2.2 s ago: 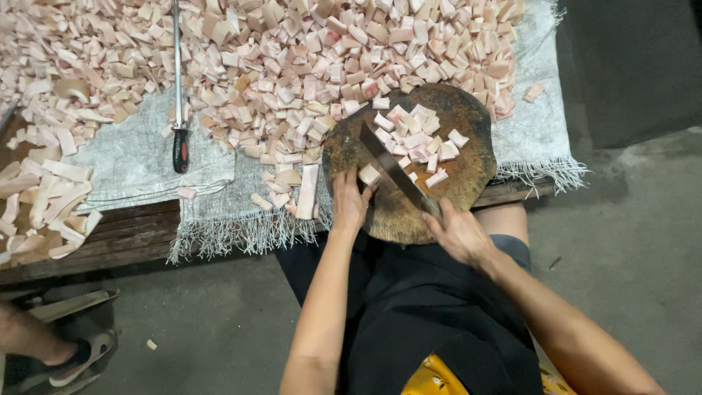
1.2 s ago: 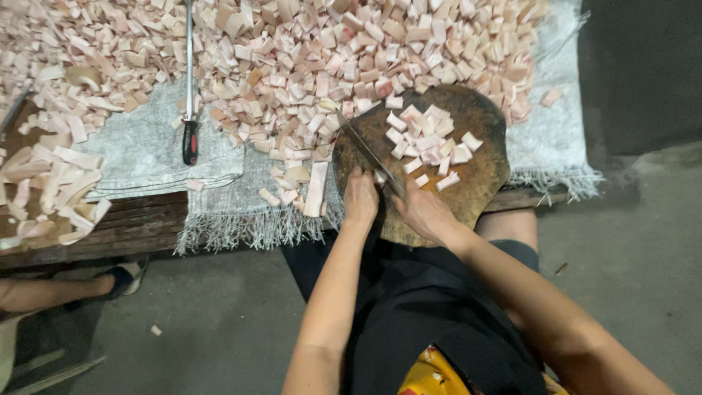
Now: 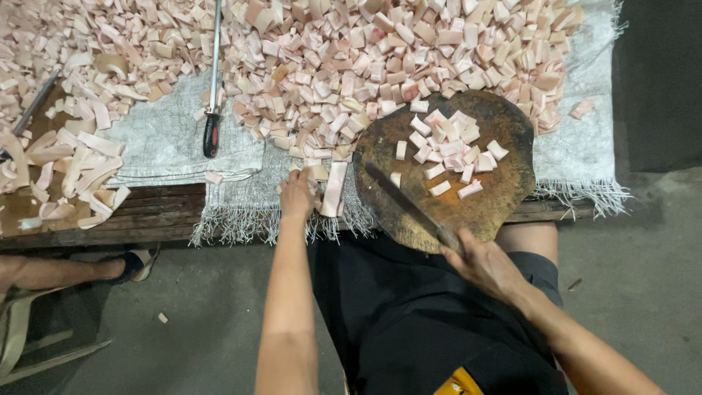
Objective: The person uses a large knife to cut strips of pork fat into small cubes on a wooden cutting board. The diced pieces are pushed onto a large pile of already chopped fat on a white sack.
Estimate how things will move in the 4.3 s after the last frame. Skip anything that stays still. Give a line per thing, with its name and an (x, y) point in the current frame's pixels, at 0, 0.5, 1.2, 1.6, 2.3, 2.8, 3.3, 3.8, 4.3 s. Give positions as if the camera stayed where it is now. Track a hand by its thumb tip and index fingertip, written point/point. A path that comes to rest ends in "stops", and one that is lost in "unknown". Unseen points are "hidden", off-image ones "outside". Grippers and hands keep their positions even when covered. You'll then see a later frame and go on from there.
large cleaver knife: (412, 207) (444, 176) (444, 183) (425, 222) (416, 168) (441, 188) (425, 197) (396, 139) (428, 184)
narrow pink pork fat strip: hidden (275, 173) (404, 183) (407, 186) (377, 195) (405, 173) (409, 172) (399, 176) hidden
left hand: (305, 194)/(305, 166) (258, 147)/(273, 151) (398, 188)/(392, 173) (392, 196)/(396, 186) (376, 201)/(373, 178) (391, 190)/(384, 167) (392, 180)/(393, 179) (395, 184)/(391, 172) (289, 182)/(286, 175)
right hand: (444, 251)/(459, 242) (472, 225)/(486, 218) (467, 234)/(481, 230) (447, 268)/(464, 267) (436, 212)/(449, 206) (463, 240)/(478, 236) (447, 242)/(463, 234) (417, 181)/(428, 179) (457, 238)/(469, 235)

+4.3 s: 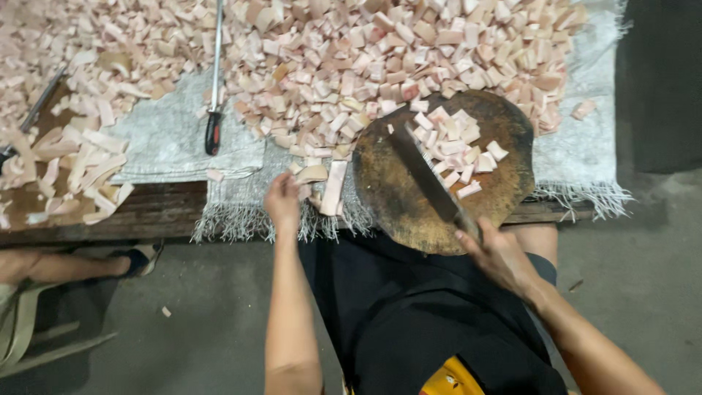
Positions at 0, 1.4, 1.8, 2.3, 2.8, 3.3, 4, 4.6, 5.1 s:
large cleaver knife: (431, 182) (452, 172) (452, 173) (456, 174) (447, 182) (437, 202) (416, 173) (419, 191) (402, 181)
tan-skinned pork fat strip: hidden (410, 170) (413, 174) (413, 176) (401, 171) (405, 172) (399, 171) (398, 175) (398, 179)
curved pork fat strip: (310, 174) (374, 197) (394, 202) (382, 203) (370, 205) (359, 206) (359, 206) hidden hidden
small heap of diced pork fat: (455, 145) (475, 145) (461, 138) stops
left hand: (293, 181)/(290, 174) (370, 206)/(378, 202) (380, 191)/(382, 179) (399, 190)/(399, 176) (392, 169)/(386, 158) (393, 176)/(398, 163) (396, 179)/(390, 167) (382, 183)/(384, 170) (383, 189)/(387, 174)
right hand: (460, 236)/(473, 234) (471, 223)/(487, 219) (468, 223)/(486, 221) (473, 232)/(486, 224) (469, 238)/(483, 229) (460, 245)/(480, 242) (439, 214)/(456, 202) (448, 236)/(461, 230) (426, 222)/(443, 212)

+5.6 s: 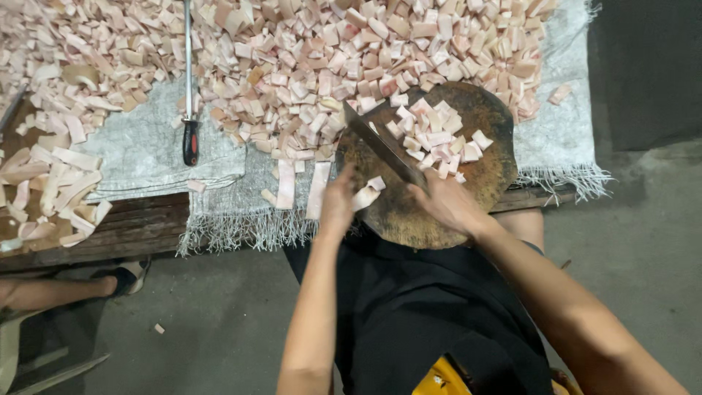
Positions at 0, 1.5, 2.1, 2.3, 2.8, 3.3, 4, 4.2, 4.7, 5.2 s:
large cleaver knife: (383, 149) (421, 204) (382, 145) (411, 180) (413, 201) (388, 179) (408, 172) (406, 189) (401, 189) (372, 140)
curved pork fat strip: (364, 197) hidden (393, 178) (390, 178) (385, 179) (390, 183) (378, 185) (381, 174) stops
left hand: (352, 187)/(351, 168) (385, 180)/(387, 172) (390, 183)/(385, 176) (387, 188)/(382, 175) (375, 189)/(373, 175) (374, 193)/(376, 181) (374, 195)/(367, 178) (374, 183)/(370, 170) (369, 187)/(372, 170) (378, 181)/(375, 168)
right hand: (412, 189)/(423, 186) (441, 253)/(458, 234) (406, 188)/(420, 176) (434, 221)/(450, 213) (440, 245)/(456, 240) (414, 223)/(427, 210) (436, 219)/(450, 217) (435, 234)/(448, 224) (428, 232)/(443, 226) (398, 182)/(410, 169)

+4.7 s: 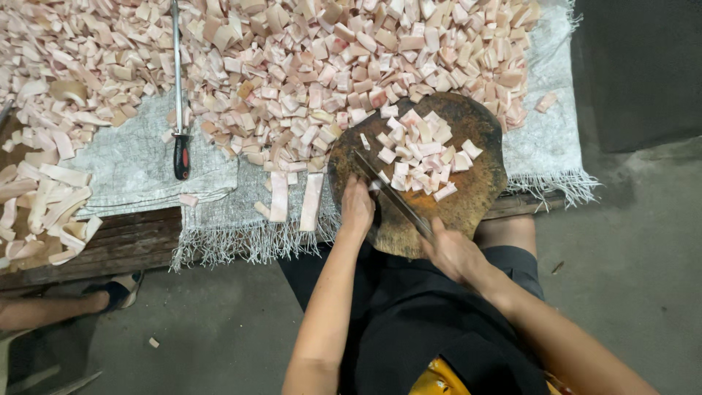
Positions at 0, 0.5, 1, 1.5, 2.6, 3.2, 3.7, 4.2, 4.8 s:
large cleaver knife: (395, 196) (365, 149) (391, 210) (437, 181) (435, 181) (435, 181) (431, 179) (437, 180) (437, 182)
long straight pork fat strip: (310, 202) (310, 202) (315, 200) (331, 205) (385, 192) stops
wide pink pork fat strip: (279, 196) (279, 196) (279, 196) (279, 196) (282, 190) (282, 195) (281, 198) (306, 196) (306, 190)
small heap of diced pork fat: (424, 150) (424, 150) (424, 150) (444, 147) (435, 151) stops
left hand: (364, 195)/(366, 178) (372, 190)/(369, 176) (306, 212)/(296, 204) (333, 214)/(325, 210) (298, 198)/(295, 190) (309, 202)/(307, 204) (341, 238)/(342, 242) (315, 205)/(300, 199) (316, 188)/(310, 175)
right hand: (423, 239)/(438, 233) (392, 190)/(404, 177) (420, 245)/(435, 238) (462, 230)/(479, 222) (459, 229)/(476, 222) (461, 229)/(478, 222) (457, 230)/(473, 221) (462, 233)/(479, 223) (462, 235)/(478, 223)

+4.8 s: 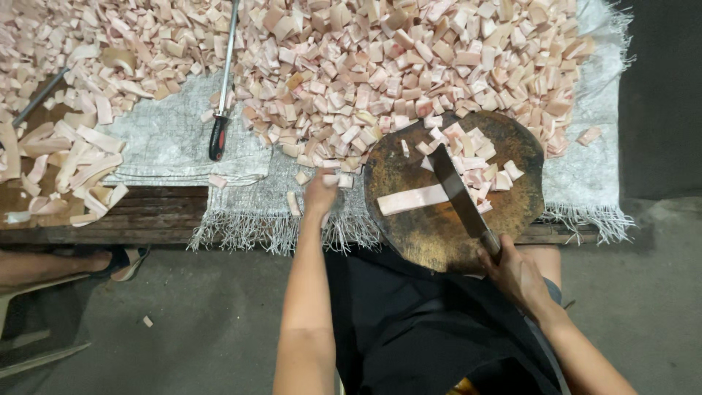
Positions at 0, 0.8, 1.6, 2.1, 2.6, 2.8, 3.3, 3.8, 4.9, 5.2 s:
large cleaver knife: (462, 196) (460, 197) (448, 214) (412, 161) (454, 196) (446, 196) (430, 208) (403, 159) (417, 187) (403, 155)
wide pink pork fat strip: (328, 187) (315, 201) stops
left hand: (336, 186)/(331, 173) (417, 209)/(407, 186) (412, 193)/(416, 179) (418, 193)/(415, 179) (409, 207)/(402, 186) (407, 202)/(399, 187) (397, 193)/(400, 179) (400, 197)/(398, 187) (398, 192)/(404, 180) (396, 193)/(401, 181)
right hand: (481, 252)/(498, 242) (480, 248)/(497, 243) (470, 261)/(488, 255) (434, 205)/(452, 197) (479, 242)/(496, 236) (472, 247)/(482, 245) (450, 258)/(464, 245) (423, 203)/(439, 193) (438, 237)/(452, 229) (423, 202)/(440, 186)

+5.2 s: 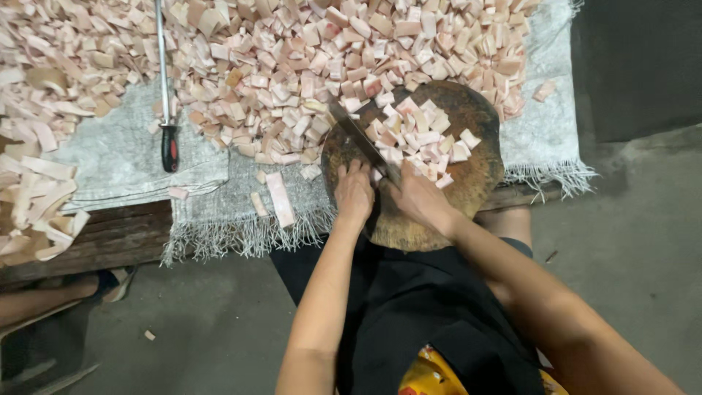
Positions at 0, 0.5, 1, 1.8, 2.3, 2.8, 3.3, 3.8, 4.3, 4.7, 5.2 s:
large cleaver knife: (363, 142) (398, 182) (404, 197) (369, 144) (413, 184) (406, 212) (356, 157) (383, 149) (401, 227) (426, 160) (421, 185)
wide pink pork fat strip: (280, 199) (280, 199) (280, 199) (280, 199) (280, 199) (280, 199) (280, 199) (280, 199) (280, 199) (292, 198) (375, 183)
small heap of diced pork fat: (420, 138) (420, 138) (420, 138) (420, 138) (420, 138) (420, 138) (420, 138) (420, 138) (420, 138) (440, 131) (432, 139)
left hand: (365, 180)/(369, 167) (365, 195)/(353, 166) (378, 183)/(368, 163) (381, 184)/(371, 172) (367, 202)/(347, 170) (362, 182)/(361, 167) (371, 191)/(365, 180) (326, 199)/(316, 180) (296, 212)/(277, 209) (289, 203)/(283, 196) (376, 192)/(360, 170)
right hand: (390, 186)/(406, 167) (429, 225)/(443, 208) (434, 244)/(449, 234) (399, 190)/(414, 175) (440, 236)/(456, 232) (433, 255)/(451, 241) (380, 198)/(396, 187) (416, 204)/(430, 197) (437, 262)/(452, 255) (453, 209)/(471, 206) (449, 237)/(463, 233)

